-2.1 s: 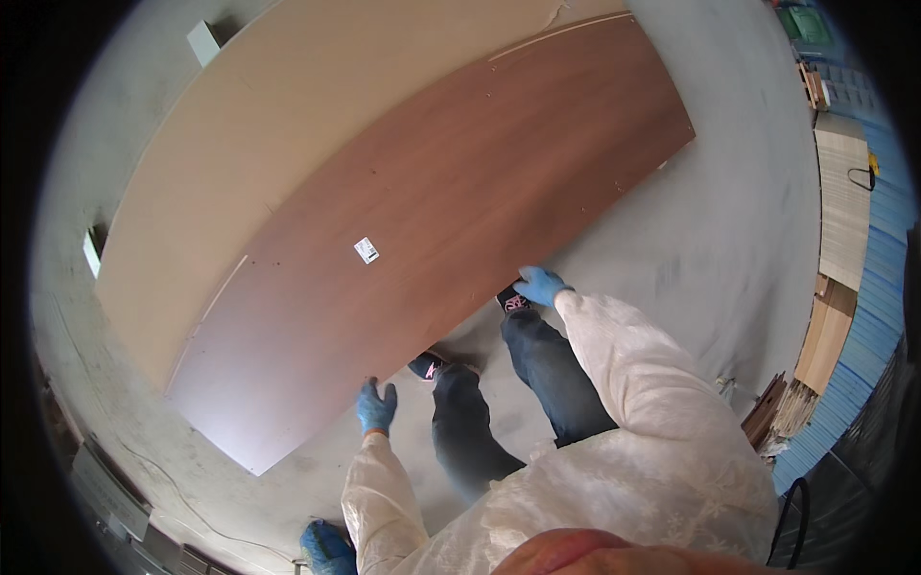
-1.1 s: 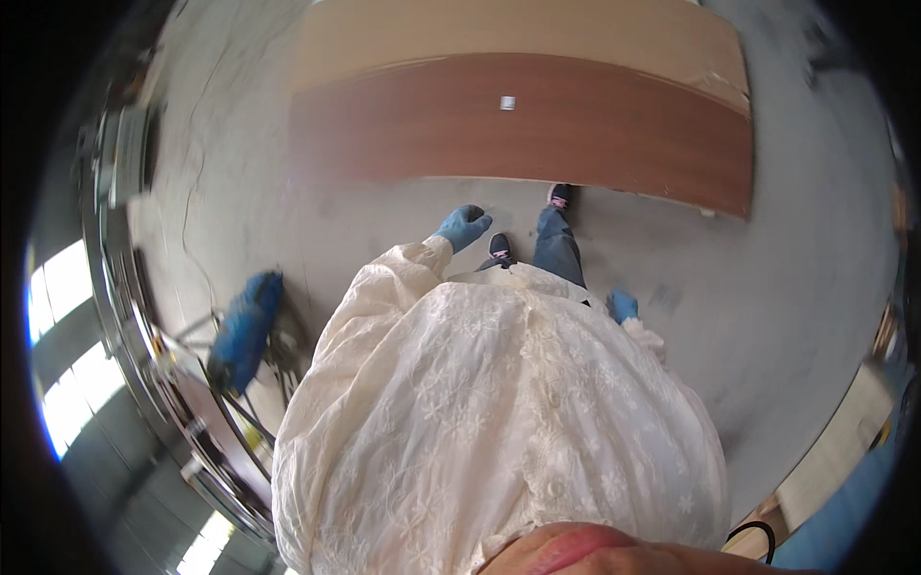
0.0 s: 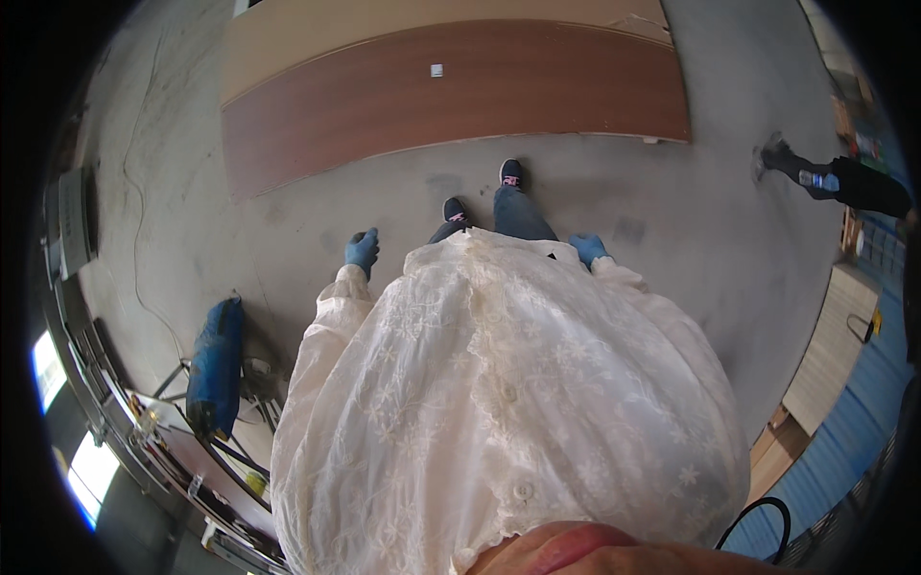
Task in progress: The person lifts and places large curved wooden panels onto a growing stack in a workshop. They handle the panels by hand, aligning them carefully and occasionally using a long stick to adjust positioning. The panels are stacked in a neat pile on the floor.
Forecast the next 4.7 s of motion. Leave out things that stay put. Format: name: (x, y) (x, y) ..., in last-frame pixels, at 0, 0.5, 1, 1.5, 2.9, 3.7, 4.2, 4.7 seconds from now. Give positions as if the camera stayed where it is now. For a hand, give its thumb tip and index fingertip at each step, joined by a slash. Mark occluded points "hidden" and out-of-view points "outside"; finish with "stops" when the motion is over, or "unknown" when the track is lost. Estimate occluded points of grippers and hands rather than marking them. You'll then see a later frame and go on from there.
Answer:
long reddish-brown wooden panel: (460, 81) (460, 81) (460, 81) (460, 81) (619, 81) (576, 74) (593, 82) (560, 91)
left hand: (375, 228)/(375, 233) (400, 219)/(398, 227) (558, 180)/(549, 184) (592, 130)/(578, 129) (641, 118)/(643, 100) (636, 110)/(635, 92) (600, 98)/(584, 84) (543, 134)/(538, 151)
right hand: (570, 237)/(572, 241) (586, 210)/(585, 217) (662, 219)/(659, 226) (692, 184)/(689, 191) (678, 125)/(682, 124) stops

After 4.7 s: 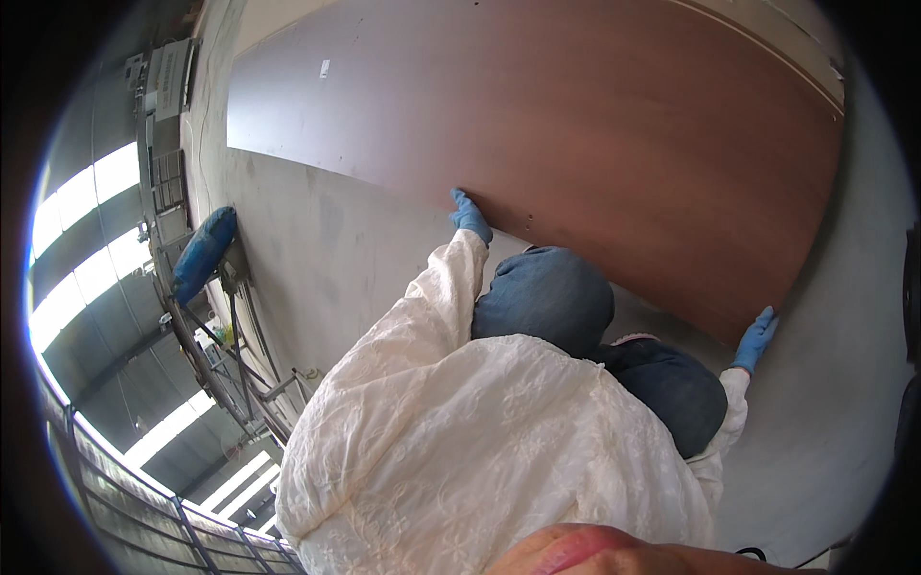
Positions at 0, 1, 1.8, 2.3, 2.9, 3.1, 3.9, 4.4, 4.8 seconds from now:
long reddish-brown wooden panel: (511, 115) (512, 118) (583, 121) (653, 150) (680, 165) (678, 166) (671, 148) (699, 181) (699, 183)
left hand: (455, 189)/(463, 209) (458, 190)/(456, 208) (456, 185)/(439, 201) (718, 33)/outside (729, 31)/(707, 2) (729, 32)/(707, 2) (736, 37)/outside unknown
right hand: (770, 308)/(776, 310) (770, 310)/(779, 311) (765, 314)/(772, 317) (732, 341)/(721, 347) (724, 319)/(708, 316) (723, 319)/(710, 314) (719, 319)/(703, 323) (721, 320)/(711, 308) (721, 323)/(712, 309)

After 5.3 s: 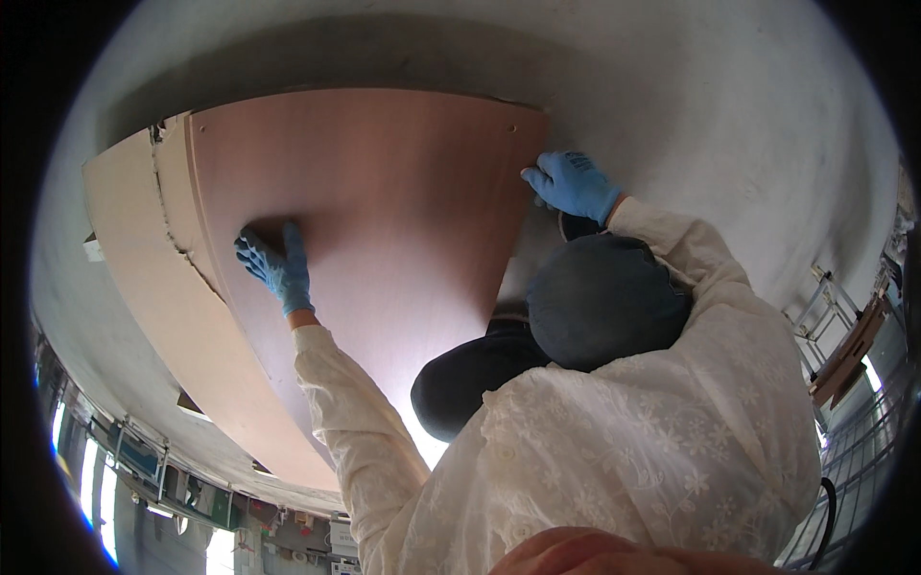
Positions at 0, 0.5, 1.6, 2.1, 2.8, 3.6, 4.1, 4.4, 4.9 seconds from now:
long reddish-brown wooden panel: (374, 256) (368, 264) (360, 286) (359, 284) (370, 275) (375, 413) stops
right hand: (526, 171)/(545, 183) (523, 174)/(543, 186) (517, 182)/(534, 190) (518, 181)/(533, 188) (524, 178)/(528, 182) (603, 177)/(614, 174) (723, 429)/(713, 403) outside outside/(632, 548)

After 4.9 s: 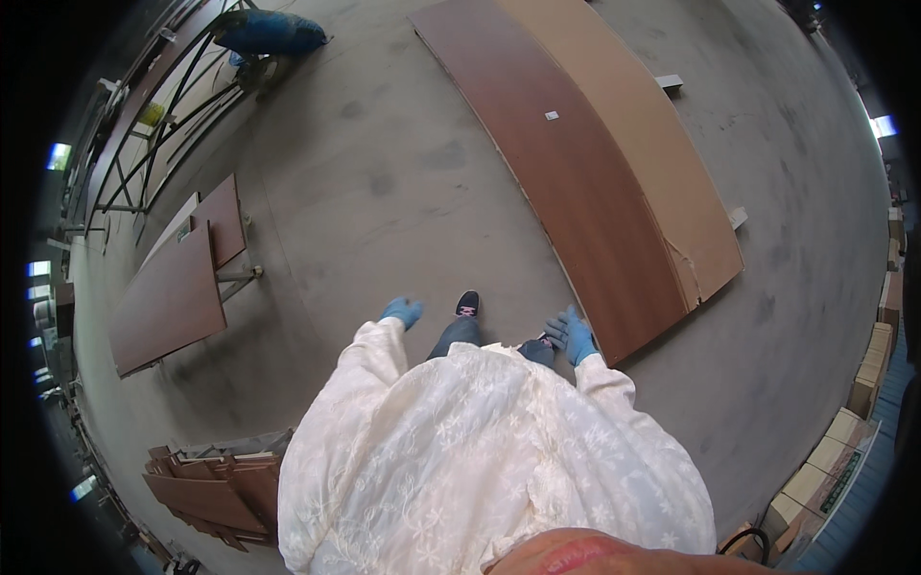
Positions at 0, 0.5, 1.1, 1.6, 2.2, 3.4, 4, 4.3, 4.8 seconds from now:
long reddish-brown wooden panel: (561, 161) (561, 161) (561, 161) (561, 161) (561, 161) (617, 271) stops
left hand: (420, 306)/(407, 303) (396, 297)/(395, 302) (415, 259)/(408, 261) (449, 280)/(440, 280) (562, 324)/(551, 321) (589, 331)/(583, 333) stops
right hand: (571, 305)/(558, 314) (562, 373)/(560, 383) (568, 366)/(562, 374) (568, 389)/(562, 395) (637, 374)/(634, 375) (673, 305)/(678, 302) (673, 299)/(686, 296) stops

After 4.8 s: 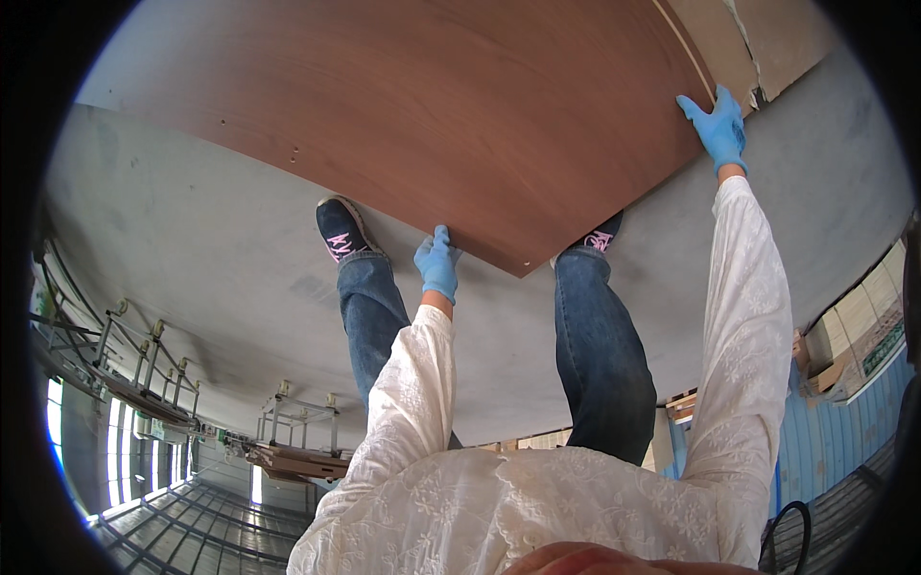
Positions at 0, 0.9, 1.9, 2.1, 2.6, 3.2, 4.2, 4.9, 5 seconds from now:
long reddish-brown wooden panel: (403, 101) (53, 378) stops
left hand: (440, 226)/(447, 229) (381, 283)/(390, 271) (203, 423)/(208, 423) (144, 412)/(150, 409) (122, 387)/(134, 380) (67, 365)/(72, 359) (92, 379)/(92, 377) (86, 369)/(86, 367) (87, 368)/(88, 366)
right hand: (682, 98)/(721, 87) (580, 293)/(585, 276) (284, 394)/(338, 358) (142, 286)/(168, 241) unknown

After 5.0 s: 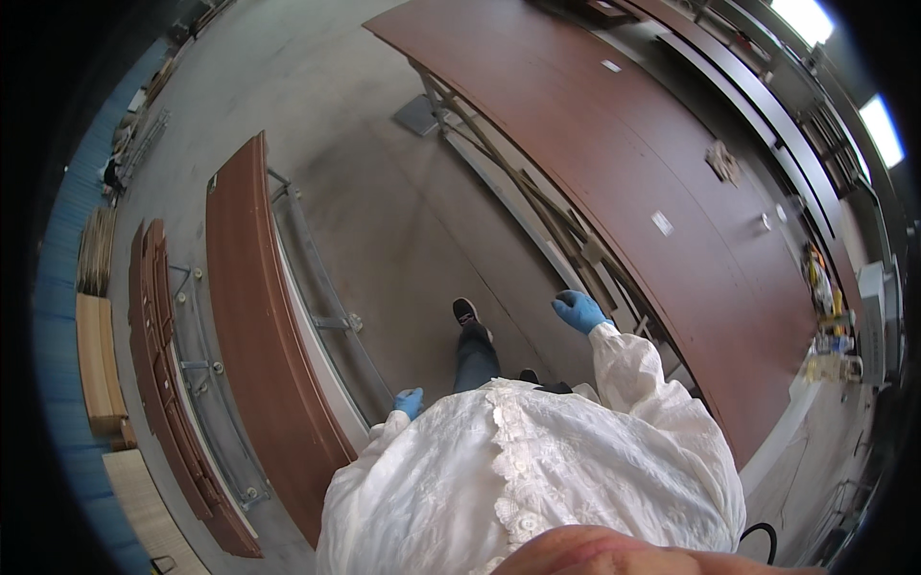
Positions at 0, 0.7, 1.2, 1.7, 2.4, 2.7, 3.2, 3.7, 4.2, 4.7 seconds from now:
left hand: (422, 386)/(422, 393) (399, 191)/(398, 197) (400, 129)/(399, 137) (362, 215)/(368, 228) (366, 193)/(371, 203) (365, 197)/(368, 208) (362, 180)/(365, 188) (377, 245)/(384, 259) (381, 218)/(387, 232) (391, 223)/(397, 238)
right hand: (557, 304)/(561, 299) (518, 122)/(517, 117) (481, 69)/(480, 68) (426, 70)/(430, 63) (435, 69)/(441, 63) (436, 68)/(440, 62) unknown

